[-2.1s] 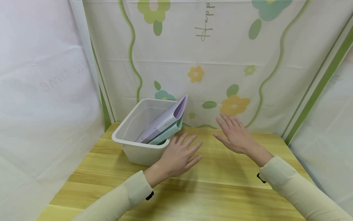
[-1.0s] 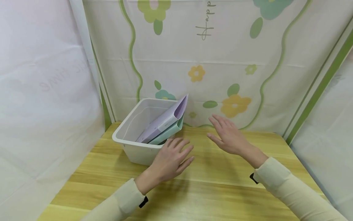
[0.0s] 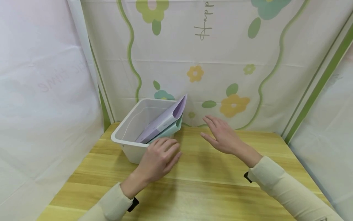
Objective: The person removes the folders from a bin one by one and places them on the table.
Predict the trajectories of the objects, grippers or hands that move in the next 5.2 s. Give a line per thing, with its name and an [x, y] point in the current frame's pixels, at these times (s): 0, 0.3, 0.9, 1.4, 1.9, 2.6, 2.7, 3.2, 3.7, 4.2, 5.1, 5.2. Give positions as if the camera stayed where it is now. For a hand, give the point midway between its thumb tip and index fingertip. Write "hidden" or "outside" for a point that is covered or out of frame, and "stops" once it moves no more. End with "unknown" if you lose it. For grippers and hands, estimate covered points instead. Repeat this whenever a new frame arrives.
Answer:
left hand: [180, 152] [175, 149] [165, 147] [158, 143] [154, 142] [148, 144] [147, 144] [146, 146] [145, 147] [141, 150] stops
right hand: [203, 126] [201, 126] [198, 126] [193, 125] [190, 123] [186, 122] [185, 122] [181, 119] [180, 118] [179, 118] stops

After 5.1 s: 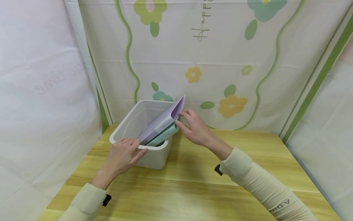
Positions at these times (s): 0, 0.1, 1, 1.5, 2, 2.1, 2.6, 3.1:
purple folder: [162, 122] [161, 122] [158, 121] [154, 119] [151, 117] stops
right hand: [176, 119] [175, 118] [166, 112] [160, 110] [154, 106] [155, 106] [152, 110] [153, 105]

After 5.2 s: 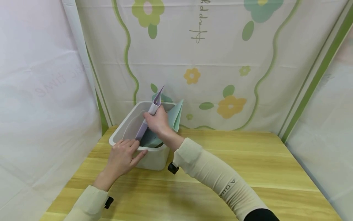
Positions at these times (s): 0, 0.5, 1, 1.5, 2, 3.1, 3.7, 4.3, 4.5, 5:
purple folder: [150, 114] [151, 114] [153, 113] [154, 112] [155, 110] [159, 110] [161, 110] [163, 109] [164, 107] [165, 105]
right hand: [147, 112] [149, 111] [153, 109] [156, 106] [159, 104] [170, 99] [173, 98] [176, 95] [177, 95] [179, 94]

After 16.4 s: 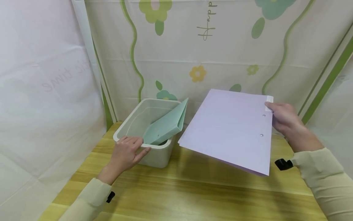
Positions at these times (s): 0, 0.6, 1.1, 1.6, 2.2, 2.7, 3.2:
purple folder: [231, 128] [227, 134] [223, 138] [221, 142] [216, 146] [213, 148] [210, 149]
right hand: [267, 102] [261, 108] [256, 112] [253, 115] [247, 118] [242, 120] [239, 121]

